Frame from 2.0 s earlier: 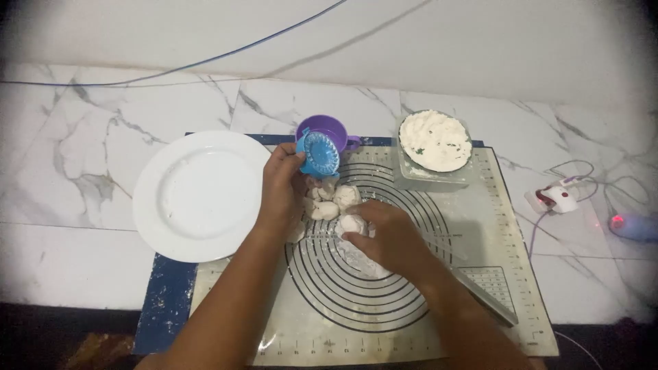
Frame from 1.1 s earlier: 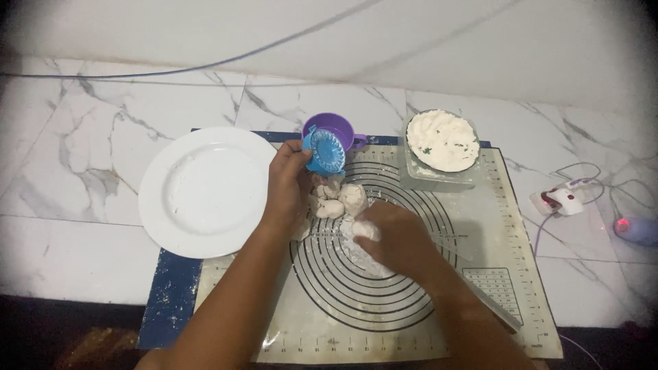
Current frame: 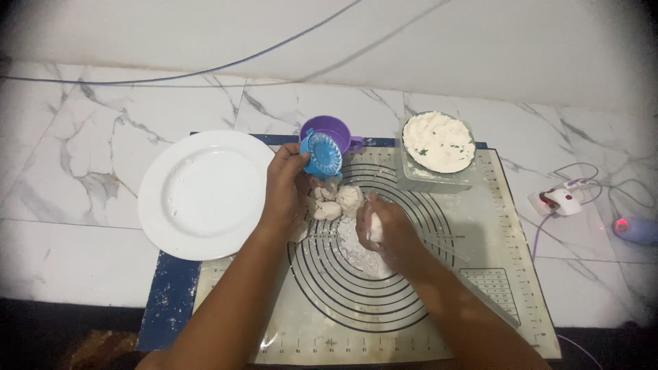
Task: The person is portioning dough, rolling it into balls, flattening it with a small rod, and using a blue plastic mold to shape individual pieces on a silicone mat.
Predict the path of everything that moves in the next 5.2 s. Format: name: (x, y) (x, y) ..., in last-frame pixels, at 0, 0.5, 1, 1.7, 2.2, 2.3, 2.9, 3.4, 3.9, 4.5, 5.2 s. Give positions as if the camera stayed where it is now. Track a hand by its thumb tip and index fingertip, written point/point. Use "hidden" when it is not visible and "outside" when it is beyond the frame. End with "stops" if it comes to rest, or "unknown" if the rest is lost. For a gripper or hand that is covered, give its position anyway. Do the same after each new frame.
right hand: (365, 190)/(365, 235) (359, 206)/(356, 209) (361, 203)/(360, 217) (363, 209)/(354, 218) (369, 200)/(371, 222) (361, 212)/(362, 219) (359, 206)/(356, 213) (353, 211)/(355, 220) (354, 212)/(357, 222) (361, 235)/(352, 219) (399, 221)/(377, 234)

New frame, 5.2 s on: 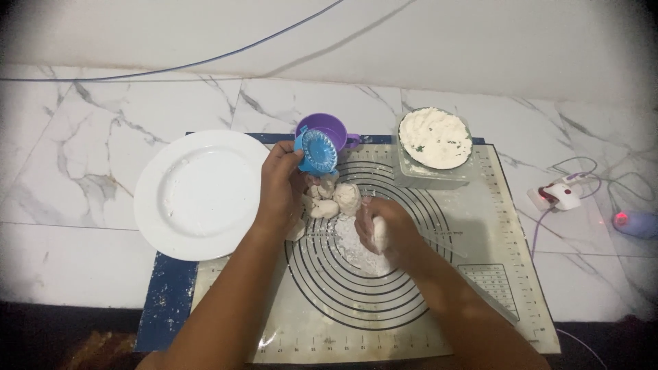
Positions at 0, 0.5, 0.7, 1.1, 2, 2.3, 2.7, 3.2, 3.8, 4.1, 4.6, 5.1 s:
white dough ball: (379, 232) (370, 228) (373, 231) (382, 229) (381, 225) (382, 221) (372, 216) (371, 223) (369, 225) (364, 223) (377, 228) (362, 214)
right hand: (395, 219)/(373, 232) (372, 199)/(362, 220) (390, 212)/(361, 216) (392, 205)/(376, 223) (379, 198)/(379, 219) (379, 201)/(379, 215) (367, 189)/(358, 199) (366, 192)/(355, 209) (360, 199)/(353, 212) (352, 203)/(346, 204) (368, 191)/(373, 227) (354, 201)/(349, 191)

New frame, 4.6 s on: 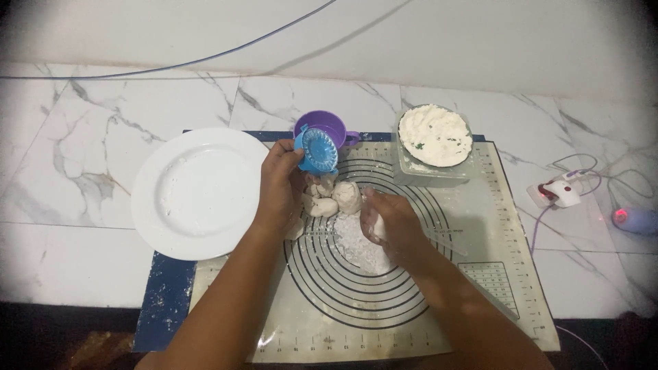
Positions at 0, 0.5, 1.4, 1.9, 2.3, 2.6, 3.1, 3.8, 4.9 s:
blue plastic dumpling mold: (317, 151) (316, 150) (316, 149) (315, 151) (317, 151) (316, 150) (313, 148) (296, 189) (294, 203)
white dough ball: (378, 226) (362, 212) (383, 222) (379, 209) (376, 223) (376, 220) (384, 229) (384, 202) (353, 158)
left hand: (303, 149)/(305, 147) (302, 149)/(302, 148) (301, 148)/(304, 146) (301, 150)/(303, 147) (302, 149)/(303, 148) (302, 149)/(304, 148) (298, 146)/(300, 146) (278, 167)/(294, 174) (261, 145)/(264, 142)
right hand: (369, 189)/(374, 225) (355, 199)/(350, 189) (400, 189)/(380, 216) (361, 215)/(358, 208) (364, 207)/(360, 201) (364, 205)/(359, 199) (383, 196)/(386, 217) (381, 180)/(372, 184) (349, 177)/(352, 142)

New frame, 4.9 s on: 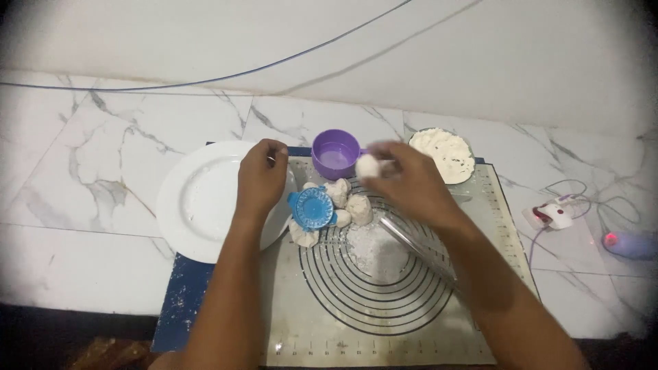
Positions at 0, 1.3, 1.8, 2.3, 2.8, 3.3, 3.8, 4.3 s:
white dough ball: (368, 168) (344, 138) (378, 161) (386, 211) (379, 200) (383, 213) (364, 197) (387, 215)
right hand: (365, 184)/(367, 153) (350, 147)/(344, 131) (397, 159)/(380, 147) (390, 172)/(386, 210) (381, 173)/(377, 181) (381, 174)/(385, 207) (374, 181)/(364, 176) (396, 168)/(394, 207)

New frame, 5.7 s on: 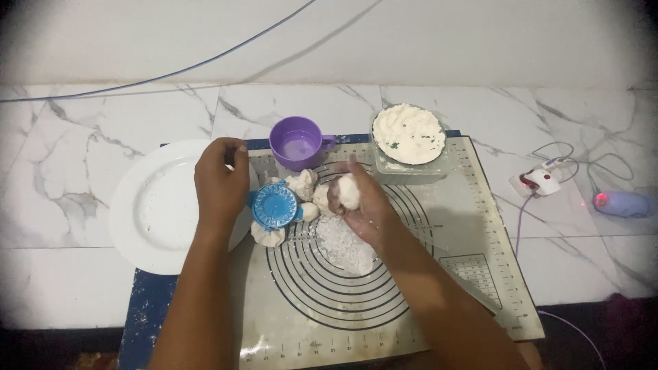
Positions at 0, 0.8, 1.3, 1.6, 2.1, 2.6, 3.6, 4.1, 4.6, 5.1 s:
white dough ball: (349, 191) (342, 186) (356, 203) (338, 186) (361, 205) (359, 198) (358, 195) (347, 199) (351, 194) (363, 200)
right hand: (353, 157)/(336, 168) (345, 167)/(334, 164) (350, 165)/(358, 195) (345, 168)/(334, 167) (363, 157)/(368, 194) (362, 157)/(357, 185) (364, 160)/(360, 183) (346, 171)/(340, 186) (359, 163)/(353, 175) (365, 156)/(363, 189)

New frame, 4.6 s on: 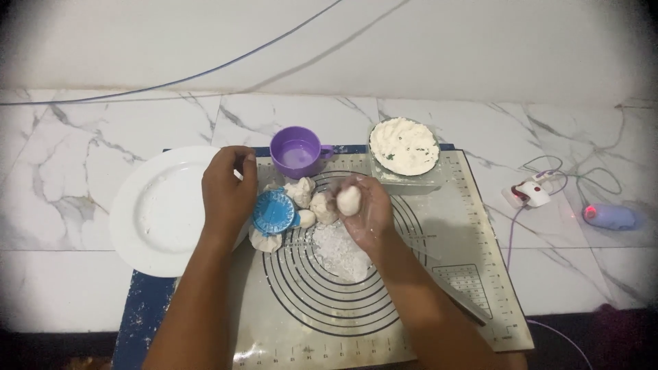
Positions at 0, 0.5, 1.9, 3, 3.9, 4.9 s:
white dough ball: (349, 200) (360, 207) (354, 217) (294, 197) (293, 198) (284, 204)
left hand: (248, 157)/(251, 154) (249, 155)/(252, 151) (357, 231)/(360, 202) (297, 175)/(301, 174) (291, 167)/(301, 185) (274, 161)/(290, 193)
right hand: (356, 171)/(351, 182) (362, 164)/(360, 196) (402, 164)/(354, 143) (410, 161)/(365, 142) (396, 161)/(357, 154) (392, 161)/(354, 160)

